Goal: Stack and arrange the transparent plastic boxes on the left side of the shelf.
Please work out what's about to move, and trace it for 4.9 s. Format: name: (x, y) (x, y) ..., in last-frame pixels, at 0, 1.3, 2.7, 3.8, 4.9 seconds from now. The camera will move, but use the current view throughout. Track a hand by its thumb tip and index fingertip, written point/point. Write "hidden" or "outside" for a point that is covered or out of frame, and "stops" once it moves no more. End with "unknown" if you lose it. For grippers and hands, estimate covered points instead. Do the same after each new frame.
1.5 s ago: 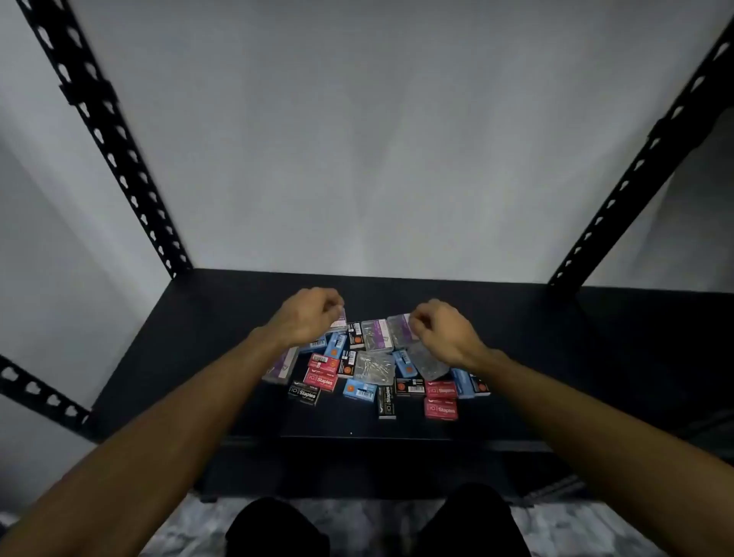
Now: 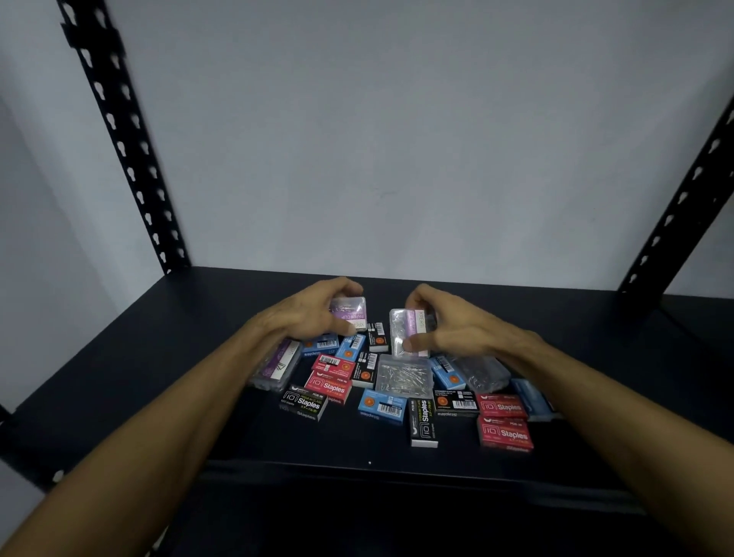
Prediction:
clear paper clip box with purple label: (349, 312) (321, 310) (202, 303) (201, 299) (198, 298)
clear paper clip box with purple label: (408, 332) (401, 312) (271, 294) (267, 291) (264, 290)
left hand: (354, 330)/(360, 295) (317, 315)/(324, 291) (200, 309)/(207, 283) (201, 303)/(196, 267) (301, 355)/(280, 328)
right hand: (403, 347)/(408, 316) (408, 316)/(391, 289) (277, 294)/(263, 271) (276, 293)/(273, 257) (399, 389)/(389, 358)

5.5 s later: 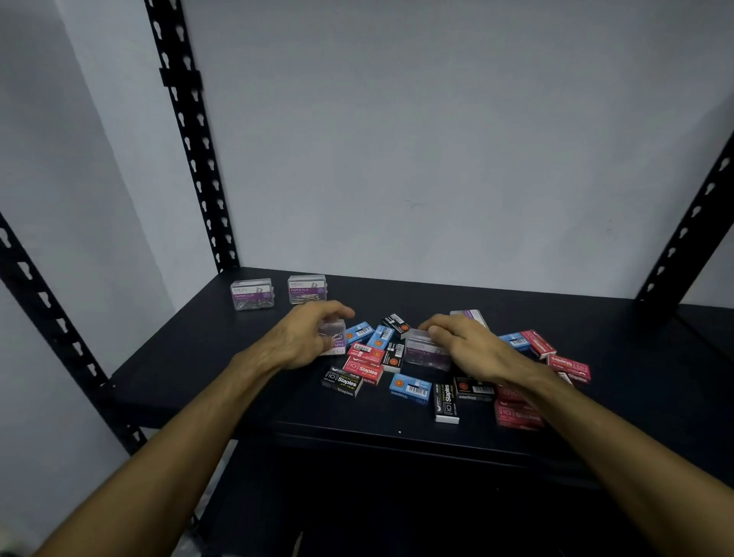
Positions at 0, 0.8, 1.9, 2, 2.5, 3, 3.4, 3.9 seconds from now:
clear paper clip box with purple label: (330, 336) (332, 334) (290, 336) (281, 329) (254, 317) (250, 318) stops
clear paper clip box with purple label: (427, 350) (429, 349) (402, 318) (389, 314) (322, 307) (312, 314) (305, 314) (305, 313)
left hand: (331, 340)/(351, 311) (337, 335)/(334, 314) (279, 345)/(290, 323) (268, 339)/(280, 317) (243, 329)/(251, 306) (241, 327)/(247, 302) (241, 326)/(247, 298) (240, 325)/(239, 295)
right hand: (431, 325)/(418, 333) (430, 351)/(425, 329) (401, 323)/(395, 310) (388, 319)/(381, 303) (328, 304)/(316, 292) (313, 312)/(307, 292) (307, 309)/(299, 295) (312, 312)/(308, 283)

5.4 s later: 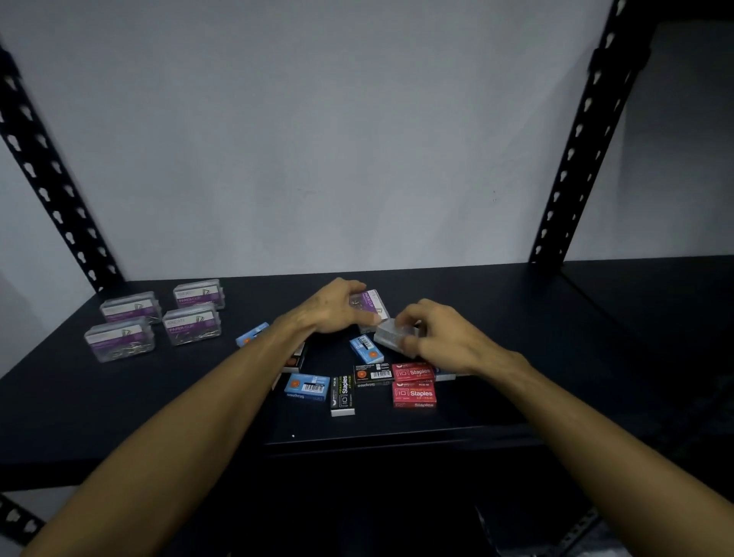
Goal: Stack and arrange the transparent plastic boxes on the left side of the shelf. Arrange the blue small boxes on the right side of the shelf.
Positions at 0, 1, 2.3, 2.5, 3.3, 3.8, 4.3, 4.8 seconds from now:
clear paper clip box with purple label: (370, 308) (349, 317) (103, 366) (97, 371) stops
clear paper clip box with purple label: (397, 336) (405, 330) (199, 343) (190, 353) (185, 352) (192, 353) stops
left hand: (378, 320)/(365, 286) (348, 323)/(355, 300) (107, 378)/(118, 346) (102, 383)/(113, 352) (106, 379)/(116, 343) (95, 361)/(90, 321) (173, 298)/(176, 277) (254, 336)/(259, 318)
right hand: (396, 338)/(395, 323) (399, 334)/(395, 314) (195, 348)/(185, 323) (184, 359)/(176, 335) (174, 352)/(165, 325) (195, 326)/(193, 300) (273, 307)/(259, 304) (289, 331)/(267, 329)

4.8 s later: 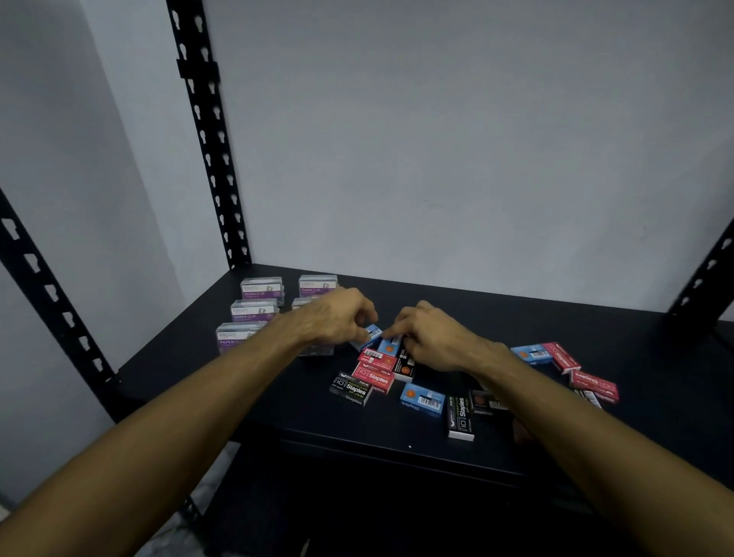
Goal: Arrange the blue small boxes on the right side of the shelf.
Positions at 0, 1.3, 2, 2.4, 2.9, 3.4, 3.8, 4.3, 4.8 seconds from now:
small blue staple box: (366, 336) (377, 328) (408, 319) (519, 328) (627, 353) (642, 354) (646, 354) (638, 355) (638, 355)
small blue staple box: (390, 345) (421, 345) (454, 335) (586, 342) (690, 363) (682, 360) (684, 360) (687, 361) (690, 361)
left hand: (370, 337)/(374, 320) (371, 312)/(387, 312) (404, 317)/(417, 309) (510, 326)/(519, 316) (608, 348)/(622, 339) (622, 351)/(639, 341) (626, 352)/(642, 320) (558, 326)/(555, 311) (484, 365)/(500, 350)
right hand: (404, 339)/(381, 332) (427, 342)/(422, 339) (468, 334)/(456, 327) (601, 342)/(583, 335) (720, 367)/(690, 357) (713, 364)/(685, 355) (710, 367)/(692, 333) (647, 332)/(648, 299) (546, 353)/(527, 340)

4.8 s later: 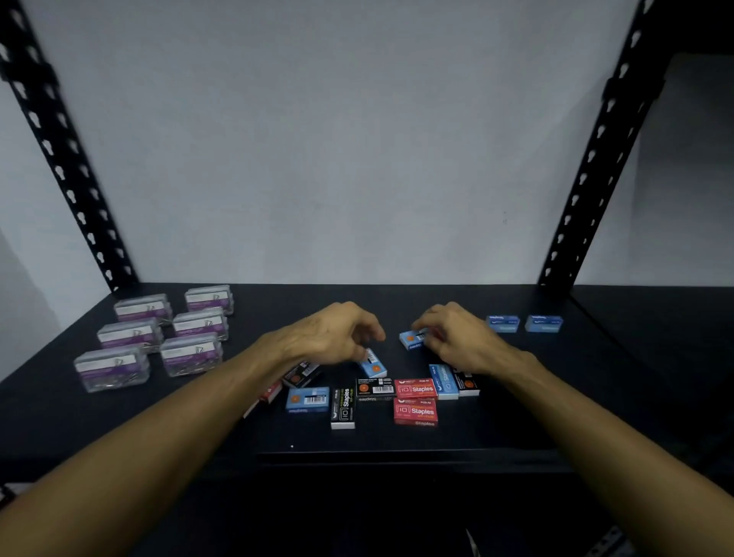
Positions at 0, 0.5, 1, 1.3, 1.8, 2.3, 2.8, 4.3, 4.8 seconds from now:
small blue staple box: (372, 364) (379, 363) (380, 347) (379, 346) (382, 347) (364, 335) (362, 339) (515, 342) (518, 341)
small blue staple box: (413, 339) (412, 343) (413, 332) (413, 332) (415, 333) (414, 333) (414, 337) (558, 344) (556, 343)
left hand: (367, 354)/(383, 337) (376, 363)/(375, 352) (380, 333)/(377, 342) (377, 325)/(373, 342) (387, 346)/(392, 338) (366, 338)/(374, 322) (363, 342)/(363, 326) (501, 341)/(510, 332) (503, 342)/(513, 333)
right hand: (426, 334)/(412, 324) (415, 349)/(405, 333) (423, 323)/(410, 318) (425, 323)/(410, 313) (424, 336)/(412, 319) (423, 336)/(412, 322) (422, 340)/(413, 325) (576, 343)/(556, 338) (573, 343)/(555, 330)

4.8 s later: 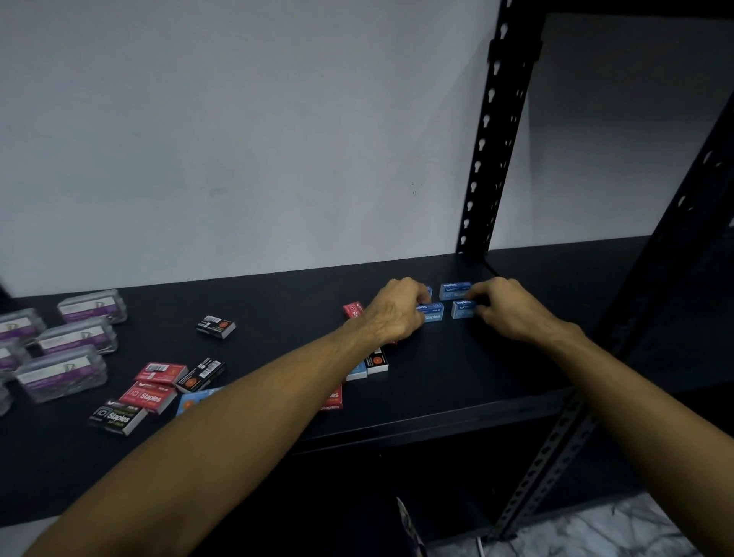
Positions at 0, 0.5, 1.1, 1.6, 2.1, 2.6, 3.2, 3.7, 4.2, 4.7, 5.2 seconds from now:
small blue staple box: (197, 400) (197, 400) (197, 400) (200, 406) (208, 385) (215, 379) (219, 371) (332, 326) (429, 328) (434, 334) (438, 332)
small blue staple box: (358, 371) (358, 371) (358, 371) (354, 361) (354, 354) (356, 352) (349, 343) (431, 322) (483, 326) stops
left hand: (416, 314)/(426, 303) (391, 286)/(394, 266) (235, 338)/(242, 320) (203, 414)/(219, 382) (206, 370)/(224, 362) (212, 363)/(231, 354) (218, 368)/(231, 356) (328, 327)/(340, 313) (418, 327)/(426, 313) (424, 334)/(432, 320) (427, 332)/(434, 317)
right hand: (480, 307)/(465, 296) (449, 291)/(448, 252) (346, 340)/(330, 323) (361, 367)/(333, 348) (344, 359)/(345, 332) (359, 357)/(356, 346) (349, 347)/(342, 343) (443, 325)/(430, 320) (501, 324)/(486, 326) (496, 326)/(478, 323) (493, 323)/(475, 316)

